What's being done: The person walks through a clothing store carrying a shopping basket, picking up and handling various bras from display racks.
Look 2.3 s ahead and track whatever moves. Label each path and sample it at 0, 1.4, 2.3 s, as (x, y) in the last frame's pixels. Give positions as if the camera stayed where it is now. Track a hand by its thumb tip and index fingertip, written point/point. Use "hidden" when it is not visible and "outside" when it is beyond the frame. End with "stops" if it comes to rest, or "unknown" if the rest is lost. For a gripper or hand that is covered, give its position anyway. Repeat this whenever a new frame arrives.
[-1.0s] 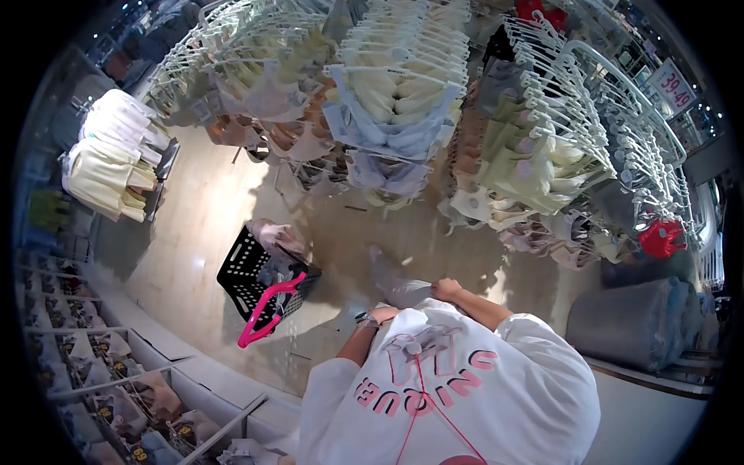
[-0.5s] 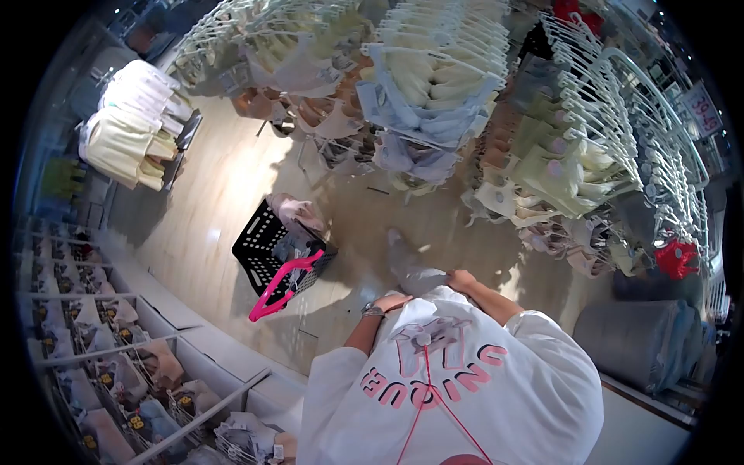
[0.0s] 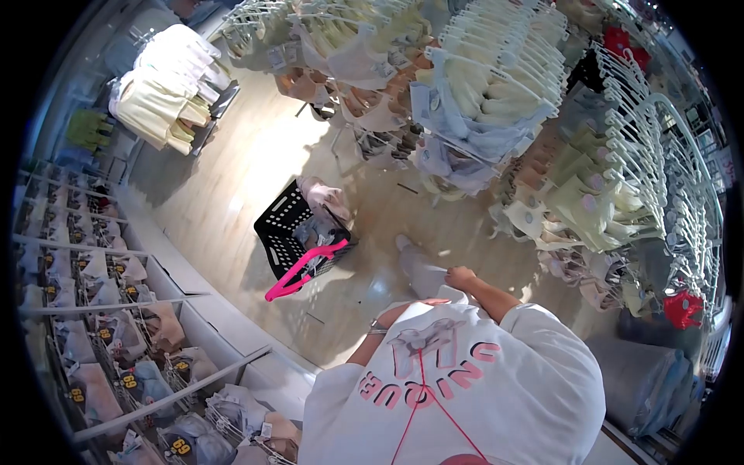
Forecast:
light blue bra on a white hanger: (474, 133) (461, 146) (457, 140)
left hand: (435, 303)/(447, 301) (421, 115)/(437, 124) (437, 137)/(431, 130)
right hand: (447, 278)/(450, 276) (485, 190)/(486, 182) (496, 175)/(495, 172)

